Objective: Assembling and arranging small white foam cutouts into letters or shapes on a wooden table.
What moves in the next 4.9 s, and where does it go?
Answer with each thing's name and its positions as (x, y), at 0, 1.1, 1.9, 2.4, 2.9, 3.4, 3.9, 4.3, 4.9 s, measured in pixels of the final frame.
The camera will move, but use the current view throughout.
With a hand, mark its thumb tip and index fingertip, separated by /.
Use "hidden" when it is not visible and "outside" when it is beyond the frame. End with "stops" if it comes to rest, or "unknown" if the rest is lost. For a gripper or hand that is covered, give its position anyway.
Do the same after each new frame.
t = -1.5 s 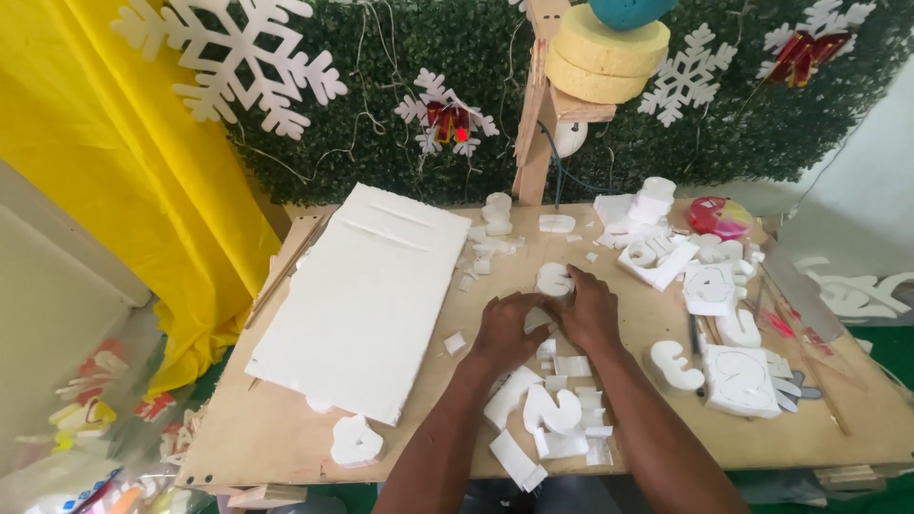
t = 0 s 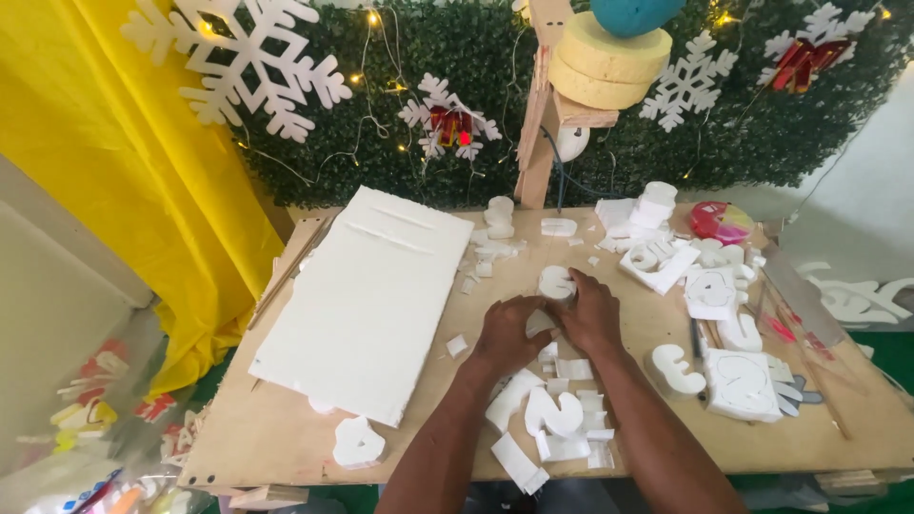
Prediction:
left hand: (555, 332)/(545, 303) (553, 333)/(551, 305) (554, 332)/(550, 306) (549, 331)/(552, 311) (541, 313)/(541, 296) (540, 303)/(544, 277) (535, 290)/(536, 272) (543, 294)/(535, 275) (545, 296)/(533, 282)
right hand: (544, 300)/(571, 274) (542, 301)/(571, 275) (545, 307)/(572, 279) (545, 311)/(572, 282) (560, 316)/(583, 274) (553, 314)/(584, 265) (560, 317)/(577, 270) (555, 326)/(568, 273) (553, 328)/(567, 270)

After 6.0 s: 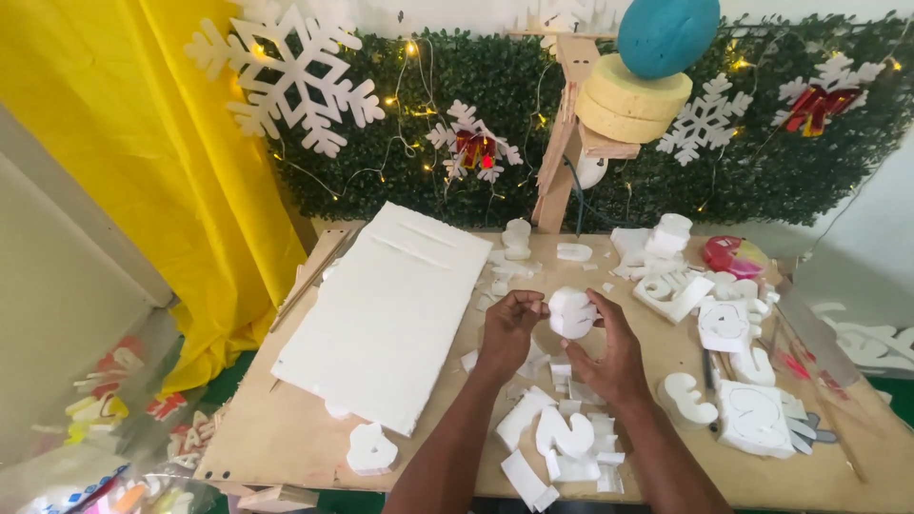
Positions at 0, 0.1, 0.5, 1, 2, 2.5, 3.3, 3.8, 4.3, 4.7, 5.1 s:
small rounded white foam letter cutout: (571, 313) (572, 312) (615, 297) (623, 305) (615, 299) (615, 299) (615, 299) (597, 298) (588, 299) (566, 314) (569, 312)
left hand: (538, 305)/(544, 300) (541, 305)/(545, 301) (536, 305)/(541, 304) (541, 320)/(544, 314) (544, 327)/(546, 319) (544, 314)/(546, 323) (543, 306)/(551, 315) (544, 303)/(552, 315) (539, 303)/(547, 302) (542, 304)/(544, 290) (549, 309)/(548, 299)
right hand: (565, 343)/(590, 292) (564, 344)/(590, 292) (602, 325)/(641, 289) (608, 327)/(645, 296) (571, 317)/(571, 304) (565, 313)/(564, 311) (650, 311)/(638, 297) (603, 313)/(618, 292) (590, 317)/(595, 291) (580, 326)/(571, 306) (599, 313)/(577, 302)

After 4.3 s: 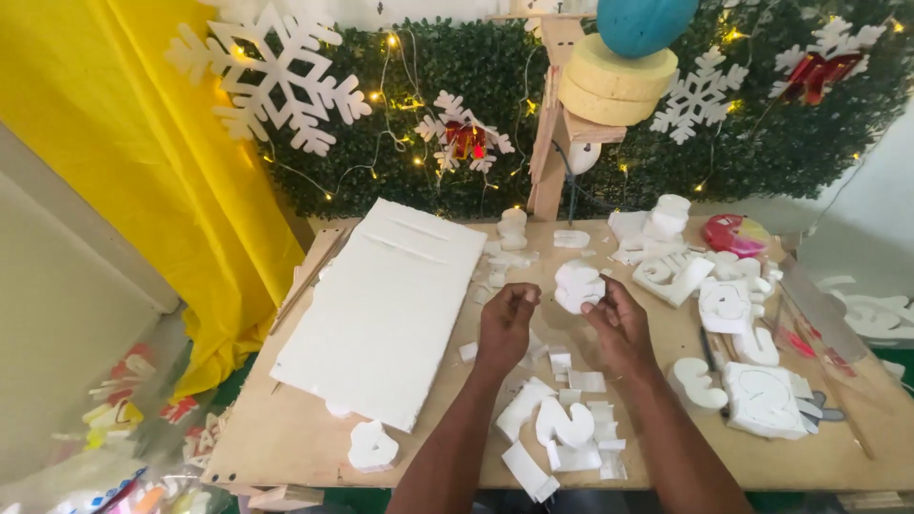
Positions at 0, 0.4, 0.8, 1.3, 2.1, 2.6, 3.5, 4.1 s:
small rounded white foam letter cutout: (578, 287) (557, 303) (559, 301) (563, 303) (569, 307) (564, 303) (561, 305) (556, 319)
left hand: (529, 293)/(538, 292) (532, 294)/(534, 279) (539, 299)/(538, 288) (547, 305)/(537, 300) (560, 329)/(548, 287) (558, 324)/(540, 288) (535, 301)/(538, 283) (526, 295)/(544, 294)
right hand: (581, 305)/(585, 278) (572, 315)/(563, 294) (590, 300)/(569, 289) (596, 296)/(574, 292) (601, 294)/(586, 290) (595, 296)/(575, 292) (588, 301)/(569, 294) (563, 340)/(560, 291)

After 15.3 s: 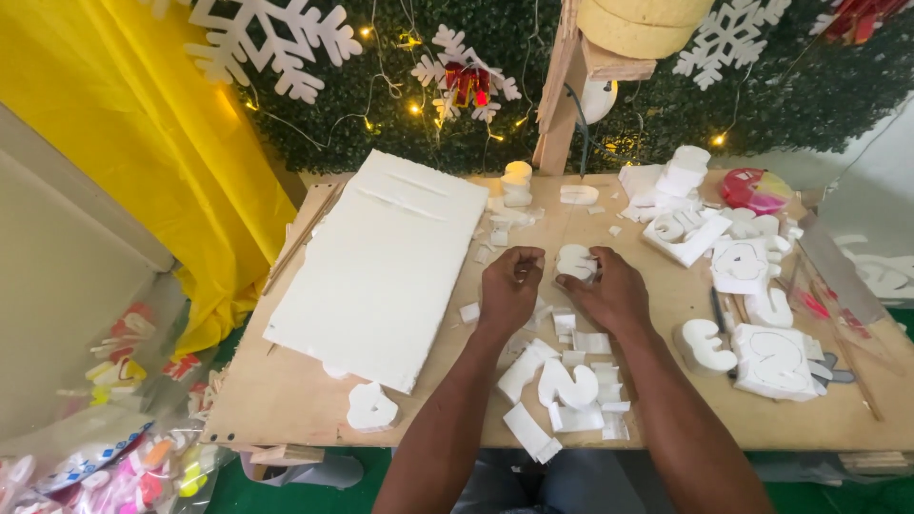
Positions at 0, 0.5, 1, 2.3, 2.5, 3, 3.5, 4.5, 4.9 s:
left hand: (536, 264)/(541, 255) (536, 265)/(541, 254) (537, 263)/(541, 254) (537, 264)/(541, 254) (537, 264)/(541, 255) (537, 263)/(541, 254) (538, 263)/(541, 255) (538, 266)/(542, 255) (556, 290)/(561, 268)
right hand: (561, 278)/(591, 253) (561, 274)/(594, 250) (562, 277)/(593, 252) (560, 275)/(594, 252) (560, 276)/(592, 253) (560, 274)/(593, 251) (561, 276)/(593, 254) (559, 275)/(603, 254) (579, 287)/(588, 254)

